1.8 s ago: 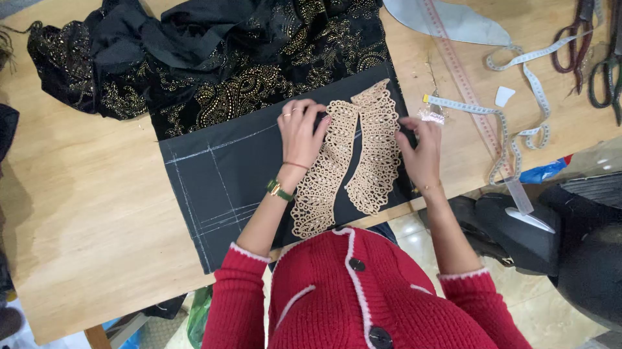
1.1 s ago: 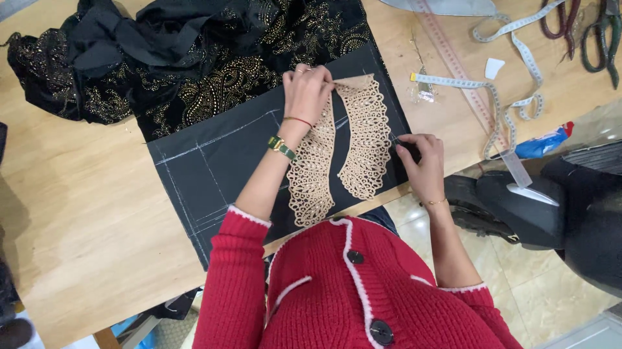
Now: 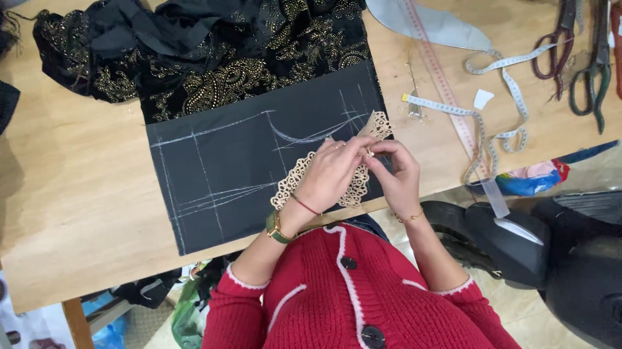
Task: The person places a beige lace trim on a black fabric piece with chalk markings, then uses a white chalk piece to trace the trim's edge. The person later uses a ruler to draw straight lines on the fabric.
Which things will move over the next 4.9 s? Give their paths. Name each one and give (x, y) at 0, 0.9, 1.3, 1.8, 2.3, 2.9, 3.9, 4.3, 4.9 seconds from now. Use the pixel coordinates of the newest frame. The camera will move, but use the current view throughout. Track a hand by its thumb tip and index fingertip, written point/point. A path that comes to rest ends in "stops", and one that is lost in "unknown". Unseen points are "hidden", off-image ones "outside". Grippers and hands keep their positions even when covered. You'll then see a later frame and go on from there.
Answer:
beige lace trim: (345, 170) (367, 182) (323, 183) (362, 122) (354, 131) (344, 138) (335, 141) (333, 144) (355, 138)
left hand: (359, 159)/(372, 140) (361, 178)/(365, 176) (282, 170)/(287, 167) (327, 180)/(337, 177) (337, 207)/(336, 204) (321, 201)/(308, 189) (314, 198)/(298, 185) (316, 197)/(299, 183) (328, 190)/(322, 176)
right hand: (364, 158)/(370, 147) (358, 190)/(363, 170) (365, 197)/(356, 184) (407, 125)/(410, 93) (407, 122)/(415, 107) (395, 117)/(400, 112) (371, 98)/(375, 91) (368, 110)/(370, 106) (408, 100)/(410, 87)

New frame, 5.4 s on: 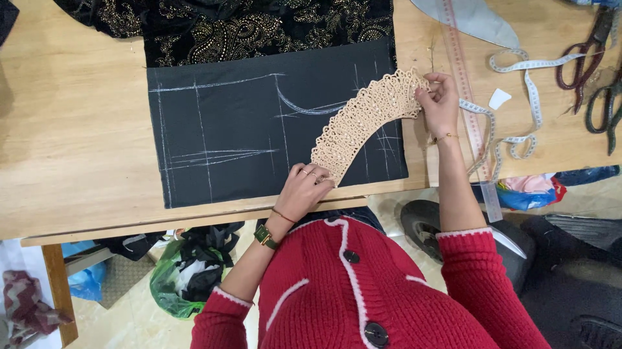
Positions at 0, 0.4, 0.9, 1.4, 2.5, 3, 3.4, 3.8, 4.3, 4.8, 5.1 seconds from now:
beige lace trim: (362, 117) (363, 116) (378, 110) (383, 110) (378, 117) (373, 117) (371, 117) (375, 114) stops
left hand: (332, 187)/(330, 186) (334, 184)/(333, 183) (343, 165)/(344, 163) (354, 162)/(353, 155) (333, 120)/(340, 117) (308, 111)/(330, 112) (318, 144)/(317, 139) (348, 173)/(347, 164) (353, 165)/(352, 161) (345, 161)/(345, 161) (344, 160)/(343, 162)
right hand: (418, 90)/(428, 75) (415, 89)/(428, 75) (363, 150)/(365, 146) (357, 162)/(363, 158) (357, 168)/(357, 153) (354, 169)/(351, 165) (351, 175)/(348, 172) (354, 168)/(352, 163) (355, 165)/(355, 156) (384, 143)/(382, 137) (422, 117)/(426, 110)

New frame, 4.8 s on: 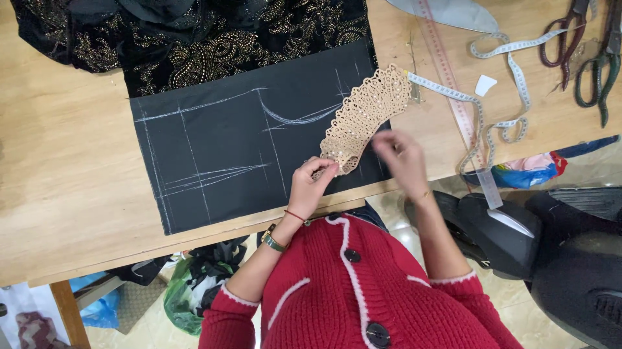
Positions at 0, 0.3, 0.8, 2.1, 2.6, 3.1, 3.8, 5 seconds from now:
left hand: (337, 167)/(338, 167) (336, 166)/(336, 168) (335, 166)/(335, 169) (336, 167)/(336, 165) (335, 166)/(336, 162) (333, 168)/(334, 161) (338, 173)/(336, 155) (333, 192)/(323, 192)
right hand: (374, 144)/(372, 138) (410, 113)/(412, 106) (407, 109)/(406, 105) (394, 123)/(400, 113) (375, 129)/(377, 107) (372, 117)/(371, 111) (357, 152)/(356, 158) (400, 101)/(412, 86)

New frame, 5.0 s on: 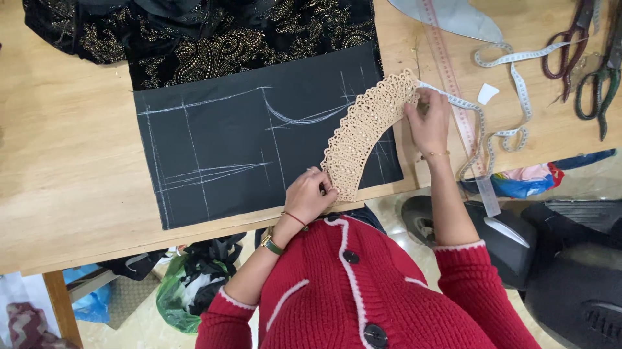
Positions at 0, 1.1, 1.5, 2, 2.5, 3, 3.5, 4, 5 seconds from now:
beige lace trim: (362, 126) (359, 126) (357, 126) (350, 126) (355, 122) (352, 126) (351, 123) (348, 123) (361, 125)
left hand: (336, 193)/(326, 193) (334, 182)/(319, 160) (325, 173)/(316, 162) (316, 175)/(305, 161) (311, 164)/(305, 164) (308, 175)/(303, 180) (303, 174)/(297, 179) (314, 175)/(299, 168) (329, 173)/(314, 175)
right hand: (405, 106)/(418, 92) (408, 101)/(415, 87) (405, 100)/(411, 94) (400, 105)/(411, 94) (406, 91)/(411, 88) (413, 91)/(409, 92) (412, 85)/(413, 76) (399, 98)/(414, 82) (417, 103)/(427, 91)

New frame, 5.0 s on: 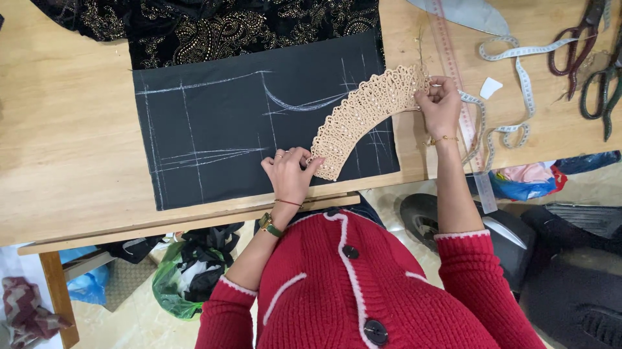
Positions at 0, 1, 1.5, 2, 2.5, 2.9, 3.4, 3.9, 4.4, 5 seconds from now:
beige lace trim: (360, 113) (363, 113) (365, 111) (368, 111) (367, 111) (370, 110) (373, 111) (379, 107) stops
left hand: (324, 160)/(309, 162) (318, 159)/(309, 163) (318, 159)/(311, 160) (321, 164)/(309, 159) (328, 183)/(334, 180) (337, 176)/(342, 168) (363, 134)/(368, 128) (372, 132)/(369, 123) stops
right hand: (417, 94)/(428, 82) (386, 130)/(376, 127) (389, 153)/(384, 145) (354, 184)/(350, 176) (342, 188)/(341, 179) (346, 186)/(344, 178) (376, 157)/(378, 143) (381, 141)/(381, 130) stops

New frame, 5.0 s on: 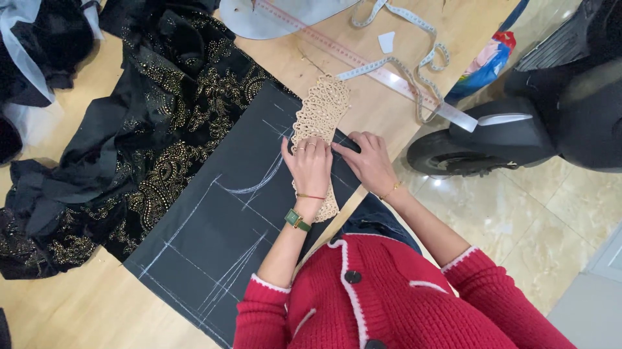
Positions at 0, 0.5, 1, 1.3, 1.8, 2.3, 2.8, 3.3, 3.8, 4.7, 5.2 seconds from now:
beige lace trim: (317, 128) (317, 129) (315, 136) (315, 140) (314, 139) (313, 140) (312, 140) (312, 139) (313, 130) (314, 143) (313, 144)
left hand: (328, 148)/(324, 148) (328, 151)/(329, 147) (329, 183)/(326, 169) (335, 208)/(329, 190) (326, 200)/(319, 197) (305, 182)/(293, 179) (300, 177)/(294, 182) (299, 177)/(292, 176) (330, 163)/(329, 149) (321, 219)/(328, 210) (333, 212)/(336, 209)
right hand: (344, 154)/(334, 145) (349, 152)/(340, 138) (356, 186)/(349, 175) (345, 214)/(341, 209) (336, 212)/(333, 208) (341, 208)/(337, 203) (341, 200)/(334, 184) (339, 196)/(335, 183) (340, 196)/(335, 183) (385, 45)/(393, 30) (382, 43)/(402, 23)

